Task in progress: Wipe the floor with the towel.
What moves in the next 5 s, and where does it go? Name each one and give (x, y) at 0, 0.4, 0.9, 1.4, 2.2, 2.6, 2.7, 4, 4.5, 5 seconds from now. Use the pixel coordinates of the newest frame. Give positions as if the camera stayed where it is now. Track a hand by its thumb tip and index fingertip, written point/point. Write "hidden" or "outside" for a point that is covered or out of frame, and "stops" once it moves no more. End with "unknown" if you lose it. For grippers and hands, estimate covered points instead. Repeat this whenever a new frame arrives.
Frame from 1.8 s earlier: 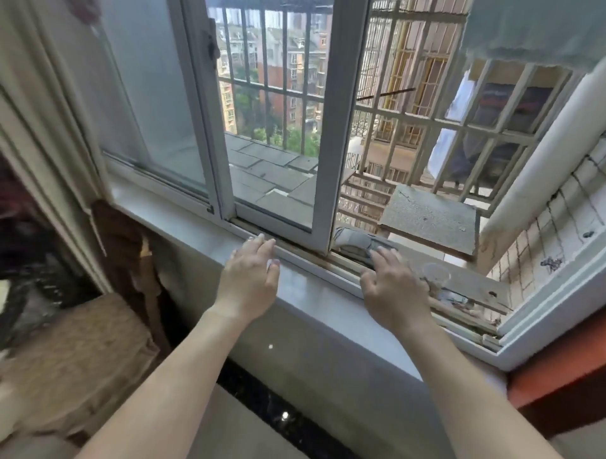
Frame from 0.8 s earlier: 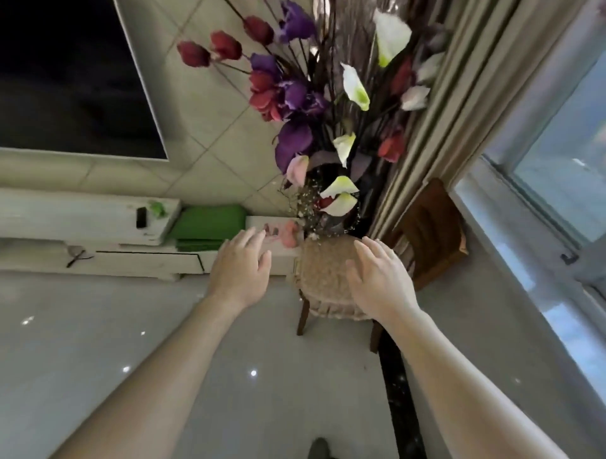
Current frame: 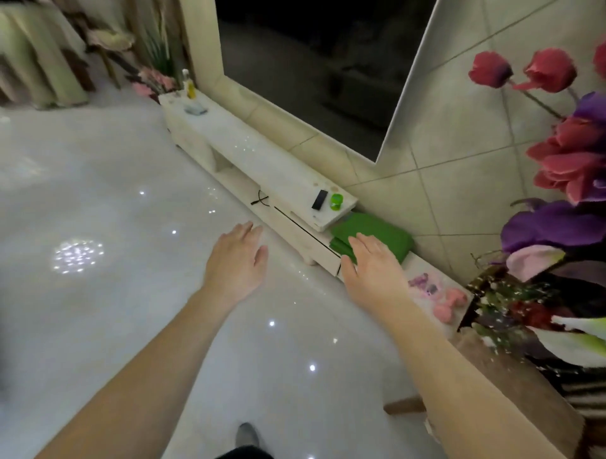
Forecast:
left hand: (263, 247)/(257, 236) (226, 202)/(224, 194) (231, 162)/(229, 154) (213, 134)/(212, 128) (191, 89)/(192, 86) (182, 77)/(183, 75) (177, 73)/(179, 71) (181, 71)/(184, 72) (194, 97)/(199, 95) (198, 112)/(201, 110)
right hand: (345, 256)/(352, 240) (296, 210)/(303, 202) (285, 164)/(293, 167) (258, 141)/(265, 139) (226, 93)/(234, 92) (213, 78)/(220, 78) (208, 75)/(215, 75) (197, 73)/(205, 76) (205, 97)/(212, 99) (207, 110)/(213, 113)

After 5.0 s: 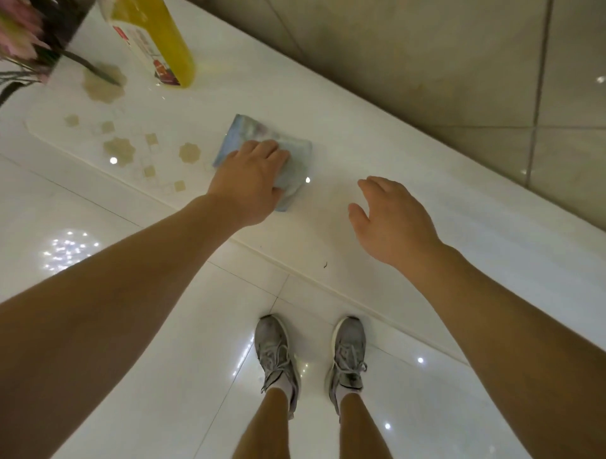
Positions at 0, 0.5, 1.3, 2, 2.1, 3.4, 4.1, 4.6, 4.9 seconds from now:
small gray-green towel with blue trim: (265, 161) (259, 177) (105, 288) (70, 297) (82, 292) (128, 241) (111, 273) (74, 347) (60, 388)
left hand: (277, 186)/(279, 160) (269, 187)/(272, 169) (120, 291)/(107, 274) (74, 299)/(69, 289) (87, 292)/(80, 282) (139, 229)/(125, 217) (121, 265)/(105, 252) (81, 339)/(65, 329) (65, 380)/(50, 373)
right hand: (356, 204)/(364, 188) (354, 204)/(360, 186) (199, 263)/(203, 236) (124, 268)/(133, 253) (133, 260)/(142, 247) (161, 224)/(149, 210) (143, 247)/(129, 232) (104, 316)/(86, 307) (85, 355)/(64, 350)

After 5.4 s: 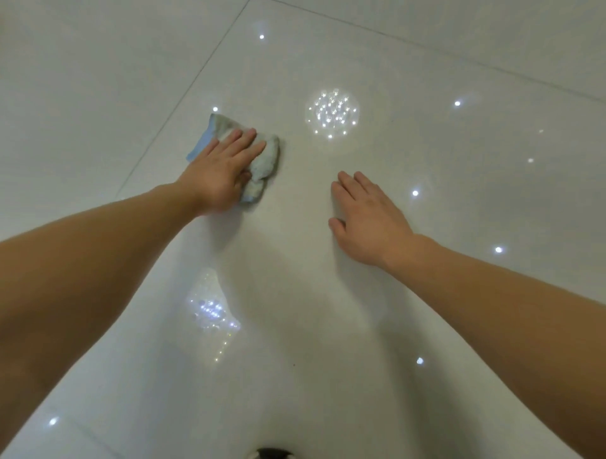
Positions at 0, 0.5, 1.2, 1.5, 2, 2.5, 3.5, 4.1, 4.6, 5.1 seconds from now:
small gray-green towel with blue trim: (237, 158) (202, 209) (333, 273) (424, 313) (556, 374) (588, 377) (586, 380) outside (471, 438) (300, 342)
left hand: (248, 175)/(259, 147) (214, 236)/(231, 195) (356, 308)/(370, 254) (450, 348)/(473, 294) (594, 429)/outside outside outside outside outside/(531, 431) (319, 365)/(337, 320)
right hand: (333, 216)/(337, 180) (336, 219)/(337, 182) (465, 296)/(469, 248) (552, 343)/(554, 290) outside outside outside outside outside (369, 428)/(389, 375)

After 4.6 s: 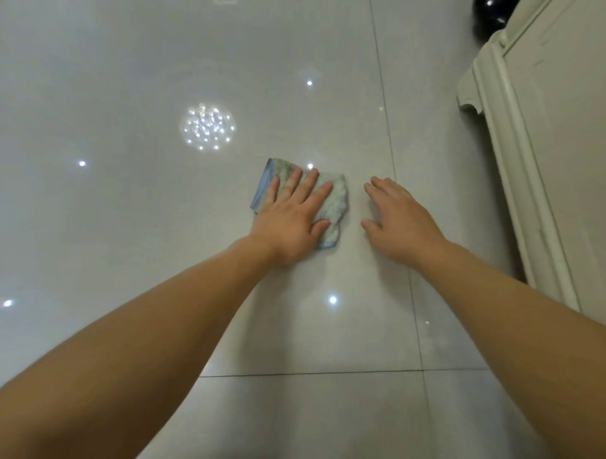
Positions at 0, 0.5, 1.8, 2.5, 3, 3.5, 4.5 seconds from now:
small gray-green towel with blue trim: (300, 203) (153, 204) outside (108, 312) (267, 300) (368, 299) (391, 295)
left hand: (327, 216)/(329, 176) (178, 215)/(174, 172) outside (147, 324)/(137, 273) (299, 319)/(296, 267) (404, 321)/(401, 270) (430, 320)/(430, 268)
right hand: (363, 218)/(368, 179) (226, 230)/(229, 190) (121, 239)/(124, 200) (212, 261)/(207, 218) (346, 269)/(346, 226) (438, 306)/(437, 260) (445, 361)/(457, 303)

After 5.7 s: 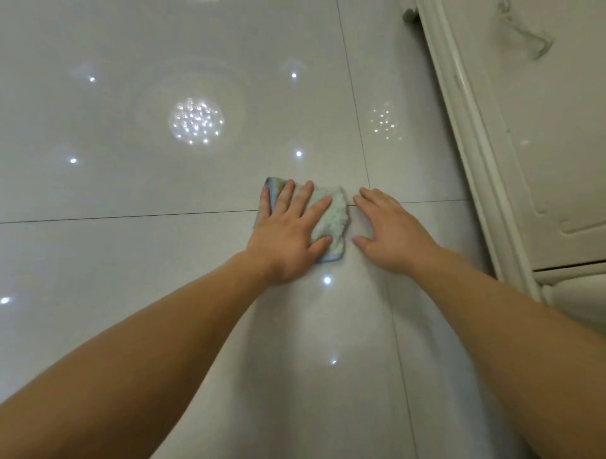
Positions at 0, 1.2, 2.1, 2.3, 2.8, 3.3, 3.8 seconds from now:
small gray-green towel with blue trim: (303, 219) (9, 240) outside outside (162, 323) (299, 311) (354, 304)
left hand: (330, 233)/(328, 191) (28, 252)/(32, 208) outside (32, 374)/(26, 309) (207, 340)/(190, 283) (340, 330)/(326, 273) (396, 328)/(386, 268)
right hand: (352, 234)/(356, 188) (74, 268)/(80, 209) (87, 267)/(86, 218) (123, 268)/(116, 222) (254, 267)/(252, 223) (379, 284)/(378, 237) (412, 328)/(419, 274)

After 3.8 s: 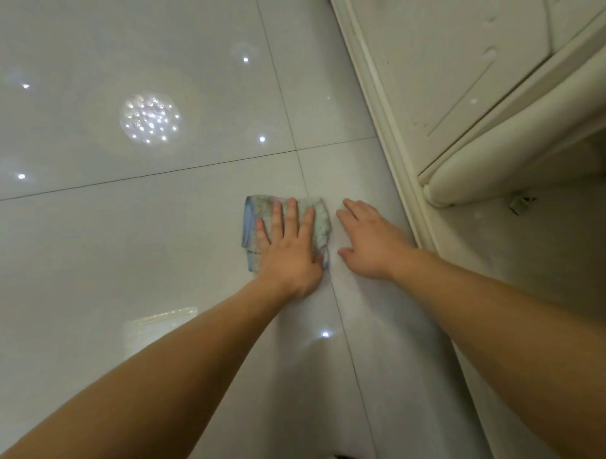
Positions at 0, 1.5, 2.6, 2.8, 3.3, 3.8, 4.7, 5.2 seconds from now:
small gray-green towel with blue trim: (286, 236) (301, 260) (115, 370) (51, 395) outside outside outside outside
left hand: (324, 251)/(308, 201) (339, 275)/(327, 231) (144, 384)/(133, 324) (78, 408)/(71, 345) outside outside outside outside/(216, 414)
right hand: (336, 246)/(339, 203) (358, 261)/(345, 216) (196, 360)/(188, 307) (135, 387)/(126, 330) (25, 439)/(15, 378) (7, 454)/outside (121, 438)/(100, 385) (277, 389)/(264, 339)

